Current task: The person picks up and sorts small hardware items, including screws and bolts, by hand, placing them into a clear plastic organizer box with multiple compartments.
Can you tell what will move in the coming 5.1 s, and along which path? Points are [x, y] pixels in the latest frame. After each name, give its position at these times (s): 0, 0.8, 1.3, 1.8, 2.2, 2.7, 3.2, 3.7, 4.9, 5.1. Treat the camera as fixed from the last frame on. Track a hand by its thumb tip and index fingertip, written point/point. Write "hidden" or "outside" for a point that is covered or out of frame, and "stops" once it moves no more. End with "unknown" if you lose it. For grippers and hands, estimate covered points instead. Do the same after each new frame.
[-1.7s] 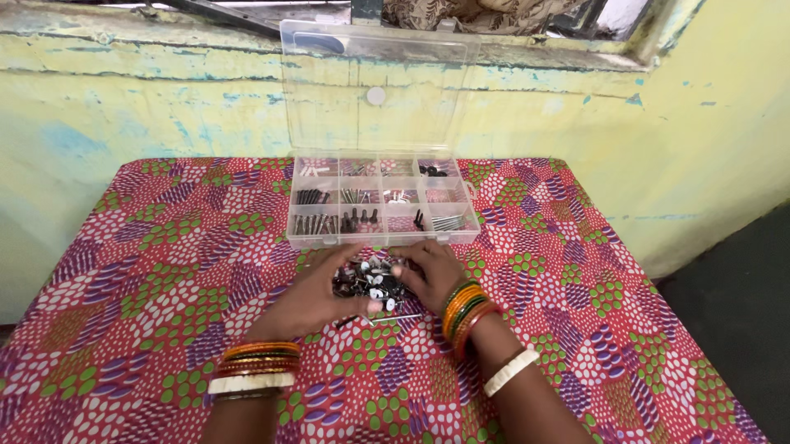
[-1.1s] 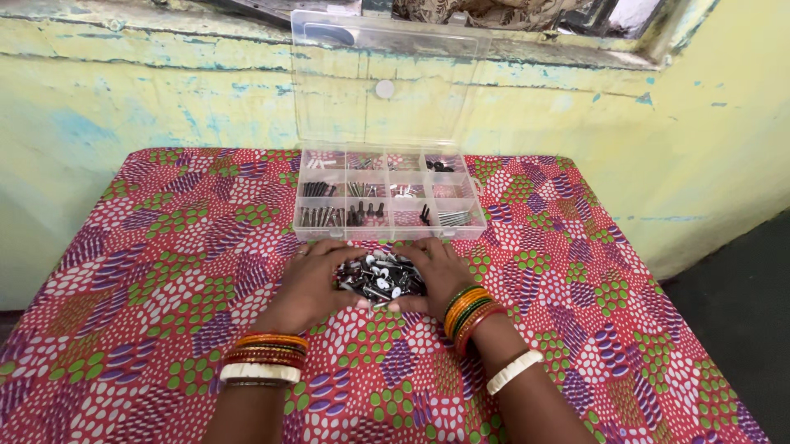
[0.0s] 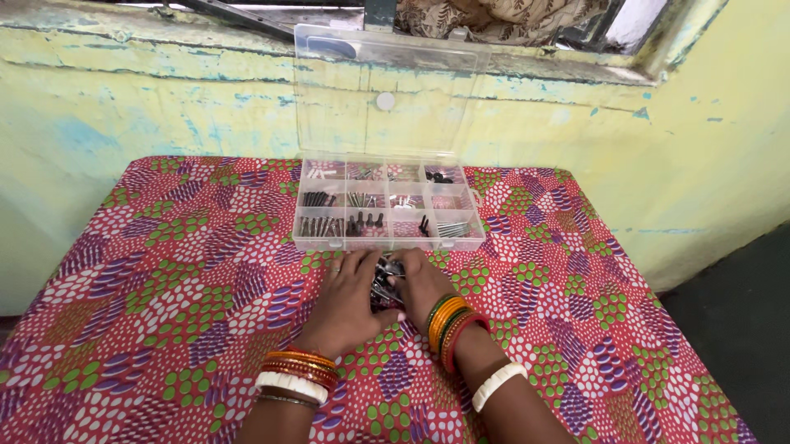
pile of mixed screws and hardware: [386, 281] [416, 294] [371, 272] [406, 270] [407, 274] [336, 290] stops
handful of black and white hardware: hidden [438, 260] [440, 261] [443, 262] [442, 264] [438, 264] [403, 276] [390, 286] [352, 260] [360, 263]
left hand: [399, 319]/[376, 249] [425, 325]/[410, 260] [421, 330]/[437, 318] [418, 303]/[418, 280] [411, 304]/[407, 297] [415, 278]/[407, 247] [357, 263]/[401, 263] [356, 255]/[395, 254] [297, 229]/[365, 226] [302, 229]/[371, 231]
right hand: [401, 281]/[398, 254] [446, 252]/[430, 235] [456, 235]/[434, 236] [456, 239]/[441, 239] [452, 241]/[438, 239] [450, 238]/[429, 237] [443, 234]/[402, 231] [435, 241]/[413, 223] [440, 195]/[437, 187] [439, 229]/[434, 219]

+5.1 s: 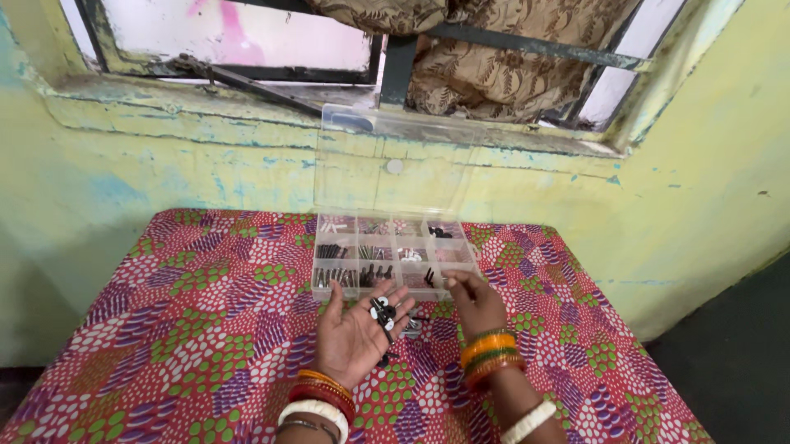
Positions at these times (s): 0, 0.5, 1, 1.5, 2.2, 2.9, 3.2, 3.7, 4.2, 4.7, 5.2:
small white plastic piece: hidden hidden [396, 335] [418, 316] [418, 256] hidden hidden hidden hidden hidden hidden
small metal screw: hidden hidden hidden hidden hidden hidden hidden [393, 329] [439, 298] [442, 304] [452, 298]
left hand: [333, 281]/[392, 284] [330, 285]/[390, 283] [335, 284]/[397, 286] [329, 281]/[389, 281] [326, 281]/[383, 281] [320, 284]/[380, 278] [317, 285]/[378, 278] [327, 279]/[389, 279] stops
right hand: [451, 282]/[447, 274] [409, 336]/[405, 319] [400, 340]/[398, 324] [421, 320]/[423, 312] [424, 257]/[421, 248] [413, 321]/[409, 309] [393, 349]/[391, 327] [400, 331]/[398, 319] [444, 300]/[446, 289] [443, 308]/[445, 296] [453, 303]/[452, 295]

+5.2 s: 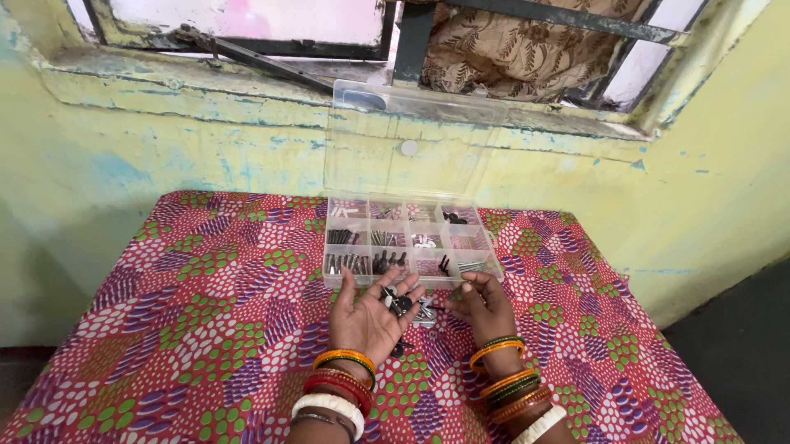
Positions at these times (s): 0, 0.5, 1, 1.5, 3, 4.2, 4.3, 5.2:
small metal screw: [465, 284] [386, 229] [381, 215] hidden hidden hidden hidden hidden
left hand: [342, 268]/[400, 271] [345, 267]/[405, 268] [343, 264]/[401, 268] [340, 263]/[405, 268] [323, 272]/[387, 262] [345, 270]/[410, 273] [343, 270]/[405, 271] [336, 265]/[404, 266]
right hand: [467, 288]/[465, 280] [384, 230]/[390, 219] [377, 219]/[383, 216] [428, 297]/[426, 288] [450, 287]/[447, 275] [420, 312]/[424, 307] [429, 299]/[429, 296] [436, 251]/[436, 247]

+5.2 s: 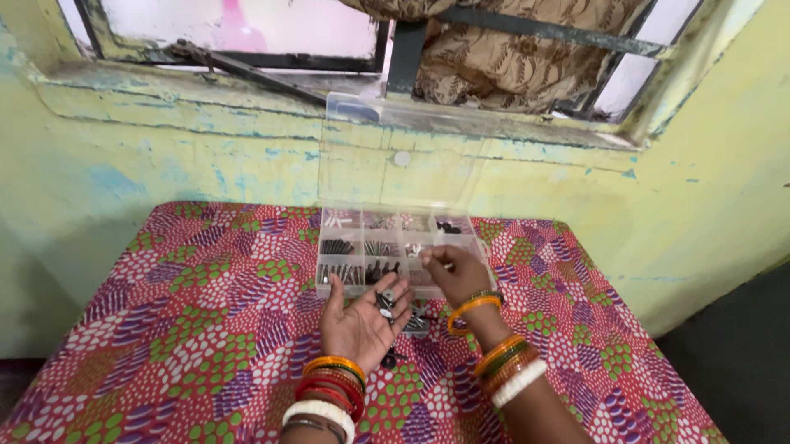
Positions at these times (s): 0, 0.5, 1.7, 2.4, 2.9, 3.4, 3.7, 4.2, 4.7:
right hand: [429, 260]/[428, 256] [404, 316]/[404, 298] [452, 260]/[452, 253] [448, 254]/[452, 239] [423, 263]/[420, 259] [417, 266]/[418, 260] [432, 263]/[436, 257] [402, 307]/[398, 292] [417, 282]/[416, 279]

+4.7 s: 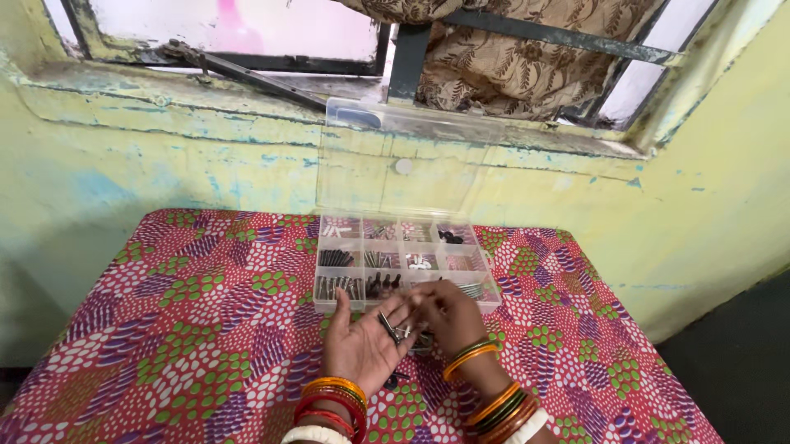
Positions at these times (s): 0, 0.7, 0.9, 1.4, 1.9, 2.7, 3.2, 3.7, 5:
thin silver screw: hidden hidden hidden hidden hidden hidden [385, 331] [405, 306] hidden
left hand: [337, 288]/[407, 292] [337, 290]/[404, 294] [331, 290]/[400, 290] [315, 289]/[390, 280] [317, 287]/[391, 281] [317, 287]/[393, 280] [329, 288]/[408, 290] [336, 292]/[399, 294] [318, 288]/[393, 286]
right hand: [418, 297]/[416, 293] [469, 240]/[470, 234] [474, 265]/[473, 257] [402, 325]/[397, 310] [403, 322]/[401, 314] [395, 326]/[389, 311] [387, 338]/[393, 326] [413, 312]/[412, 306] [400, 302]/[397, 291]

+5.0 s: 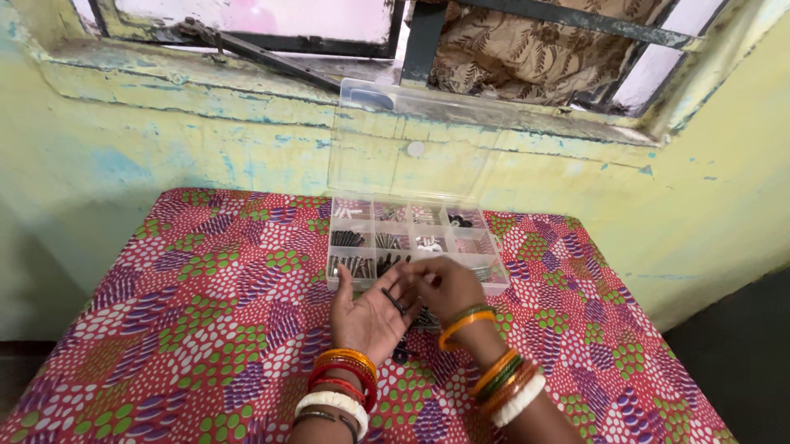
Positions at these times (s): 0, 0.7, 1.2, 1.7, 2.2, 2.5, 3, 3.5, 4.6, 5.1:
long black screw: [394, 302] [399, 242] [362, 237] hidden hidden hidden hidden hidden hidden hidden
left hand: [335, 262]/[407, 262] [346, 266]/[410, 265] [348, 263]/[409, 266] [393, 282]/[406, 268] [386, 287]/[384, 287] [426, 309]/[413, 297] [413, 299]/[396, 302] [359, 276]/[402, 273] [372, 280]/[412, 273] [365, 278]/[394, 269]
right hand: [414, 279]/[411, 268] [406, 250]/[401, 237] [380, 238]/[370, 233] [443, 319]/[439, 308] [450, 313]/[444, 293] [450, 316]/[435, 301] [446, 316]/[432, 297] [432, 317]/[422, 295] [431, 313]/[425, 292] [456, 362]/[456, 310]

